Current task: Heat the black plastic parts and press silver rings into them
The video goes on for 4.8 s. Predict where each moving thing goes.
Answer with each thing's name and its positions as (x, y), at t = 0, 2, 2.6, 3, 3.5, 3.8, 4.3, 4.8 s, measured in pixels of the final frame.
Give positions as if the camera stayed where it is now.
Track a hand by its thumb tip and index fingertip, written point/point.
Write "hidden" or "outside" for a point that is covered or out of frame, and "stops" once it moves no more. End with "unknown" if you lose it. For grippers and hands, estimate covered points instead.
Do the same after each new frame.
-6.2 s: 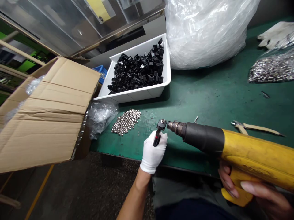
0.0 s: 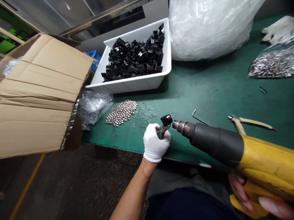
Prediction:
small silver ring insert: (168, 117) (171, 116) (173, 116) stops

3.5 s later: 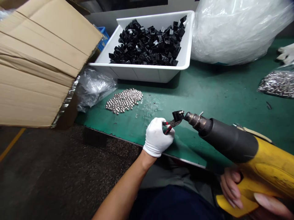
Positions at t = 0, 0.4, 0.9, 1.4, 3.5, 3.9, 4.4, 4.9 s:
yellow and black heat gun: (257, 159) (257, 159) (257, 160) (257, 161) outside outside hidden hidden
red and black handled pliers: (170, 126) (169, 126) (169, 127) (169, 127) (161, 124) (170, 131) (161, 142) (166, 138)
small black plastic part: (178, 116) (179, 115) (178, 115) (178, 115) (169, 113) (172, 116) (169, 130) (175, 128)
L-shaped metal hex key: (201, 114) (201, 114) (201, 114) (201, 114) (201, 114) (201, 114) (215, 121) (208, 128)
small silver ring insert: (181, 112) (182, 112) (181, 113) (181, 113) (170, 111) (174, 113) (170, 127) (178, 125)
left hand: (167, 128)/(166, 126) (167, 128)/(166, 126) (167, 128)/(166, 126) (167, 128)/(166, 126) (169, 127)/(168, 127) (167, 128)/(178, 140) (168, 144)/(164, 143) (170, 138)/(163, 134)
right hand: (261, 196)/(239, 183) (261, 198)/(240, 184) (261, 199)/(239, 182) (261, 199)/(240, 184) outside (215, 132)/(217, 126) (216, 129)/(214, 127) (205, 144)/(199, 139)

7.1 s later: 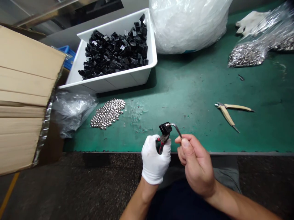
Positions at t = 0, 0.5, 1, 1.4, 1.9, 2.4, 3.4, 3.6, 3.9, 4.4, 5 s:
red and black handled pliers: (162, 142) (162, 142) (162, 143) (165, 144) (163, 144) (161, 145) (163, 145) (163, 145) (163, 144) (165, 146) (166, 147)
small black plastic part: (165, 128) (164, 128) (164, 128) (168, 130) (170, 132) (172, 136) (174, 139) (175, 139) (176, 138) (178, 143) (180, 144)
L-shaped metal hex key: (179, 133) (178, 133) (177, 133) (181, 134) (184, 136) (187, 140) (191, 140) (192, 141) (192, 141) (193, 143) (195, 142)
small silver ring insert: (168, 124) (167, 124) (167, 123) (171, 126) (173, 128) (175, 132) (178, 135) (178, 136) (179, 135) (182, 140) (184, 142)
left hand: (166, 141)/(162, 144) (166, 140)/(162, 143) (167, 140)/(163, 142) (168, 142)/(163, 143) (162, 143)/(160, 143) (159, 143)/(159, 143) (162, 140)/(159, 144) (162, 141)/(159, 144) (162, 141)/(160, 142) (165, 142)/(160, 144) (166, 142)/(161, 142)
right hand: (184, 142)/(176, 140) (182, 142)/(173, 140) (179, 142)/(172, 140) (185, 145)/(175, 142) (189, 145)/(181, 145) (194, 146)/(187, 157) (199, 145)/(199, 157) (199, 145)/(201, 157) (199, 146)/(204, 158) (197, 143)/(205, 163) (199, 141)/(212, 158)

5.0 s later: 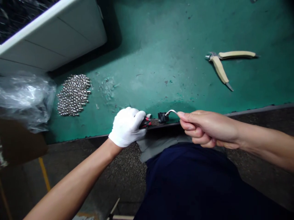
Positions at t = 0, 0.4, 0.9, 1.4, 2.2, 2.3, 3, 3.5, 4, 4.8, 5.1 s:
red and black handled pliers: (147, 123) (146, 124) (145, 126) (145, 128) (143, 123) (142, 122) (134, 130) (124, 126) (104, 153) (99, 164) (101, 162)
small black plastic part: (163, 117) (161, 118) (161, 119) (158, 117) (148, 108) (146, 107) (138, 114) (125, 110) (102, 140) (95, 153) (96, 151)
L-shaped metal hex key: (176, 113) (176, 114) (177, 114) (176, 114) (164, 102) (162, 105) (147, 114) (151, 116) (100, 122) (66, 127) (66, 126)
small silver ring insert: (167, 114) (166, 115) (165, 115) (163, 114) (151, 101) (148, 100) (139, 110) (141, 113) (85, 120) hidden hidden
left hand: (147, 118)/(142, 119) (146, 118)/(142, 119) (143, 125)/(143, 123) (145, 128)/(146, 127) (148, 119)/(148, 120) (148, 119)/(147, 117) (139, 126)/(141, 126) (129, 122)/(131, 124) (107, 148)/(109, 146) (99, 159)/(103, 162) (100, 159)/(104, 157)
right hand: (179, 112)/(193, 127) (179, 113)/(196, 126) (179, 114)/(197, 129) (182, 114)/(191, 136) (169, 103)/(176, 128) (165, 104)/(175, 127) (148, 113)/(163, 132) (153, 114)/(168, 131) (99, 117)/(102, 127) (65, 125)/(69, 129) (66, 126)/(73, 129)

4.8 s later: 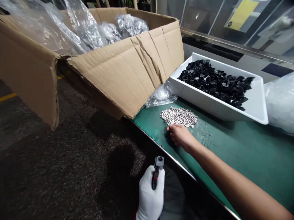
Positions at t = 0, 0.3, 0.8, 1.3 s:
red and black handled pliers: (155, 177) (157, 177) (160, 177) (168, 180)
small black plastic part: (159, 162) (161, 162) (164, 162) (173, 164)
L-shaped metal hex key: (169, 127) (168, 126) (169, 126) (195, 147)
left hand: (161, 173)/(160, 180) (162, 174)/(162, 175) (165, 175)/(165, 176) (175, 177)/(174, 180)
right hand: (170, 126)/(168, 130) (169, 126)/(168, 132) (170, 123)/(168, 131) (194, 158)/(191, 159)

